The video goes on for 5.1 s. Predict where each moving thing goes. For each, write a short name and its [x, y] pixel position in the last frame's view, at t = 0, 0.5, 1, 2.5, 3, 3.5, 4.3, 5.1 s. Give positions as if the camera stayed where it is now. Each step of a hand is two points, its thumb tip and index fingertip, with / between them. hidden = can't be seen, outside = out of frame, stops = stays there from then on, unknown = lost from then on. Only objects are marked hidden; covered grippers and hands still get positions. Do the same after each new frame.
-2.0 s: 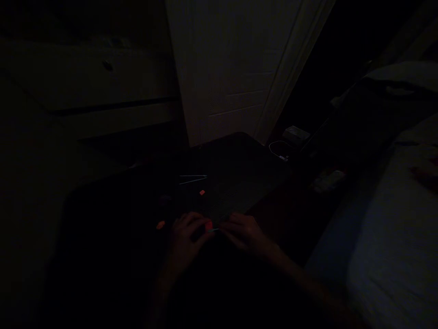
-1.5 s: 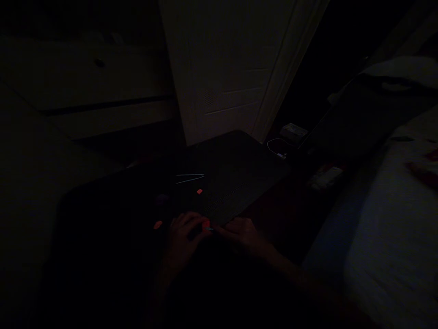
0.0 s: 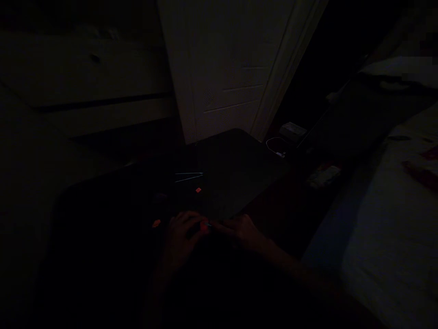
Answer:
thin metal-tipped hand tool: [213, 225] [213, 227] [213, 221] [214, 227] [214, 222] [213, 216] [211, 220] hidden
right hand: [225, 233]/[209, 223] [224, 233]/[210, 224] [225, 229]/[212, 220] [221, 227]/[217, 231] [218, 223]/[213, 225] [217, 219]/[211, 218] [214, 222]/[210, 225] [221, 228]/[209, 228]

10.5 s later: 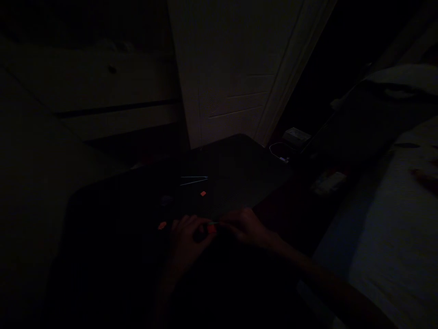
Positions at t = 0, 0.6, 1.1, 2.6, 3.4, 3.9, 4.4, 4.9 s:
right hand: [221, 225]/[217, 228] [224, 228]/[221, 235] [224, 228]/[221, 235] [226, 229]/[221, 234] [225, 226]/[223, 233] [225, 230]/[216, 230] [221, 222]/[217, 226] [219, 214]/[217, 219]

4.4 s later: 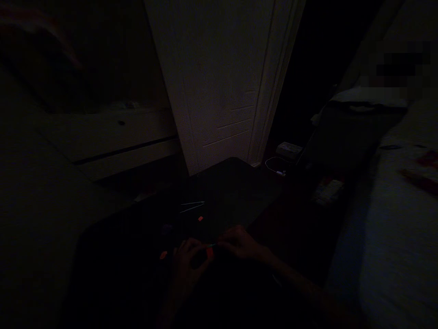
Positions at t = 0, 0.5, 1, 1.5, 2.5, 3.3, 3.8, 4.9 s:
thin metal-tipped hand tool: [214, 244] [213, 240] [212, 237] [219, 230] hidden [214, 247] [213, 252] [213, 247]
right hand: [217, 245]/[215, 250] [215, 237]/[215, 243] [216, 236]/[217, 246] [223, 230]/[220, 236] [211, 248]/[213, 251] [213, 245]/[216, 250] [213, 250]/[217, 253] [214, 247]/[214, 253]

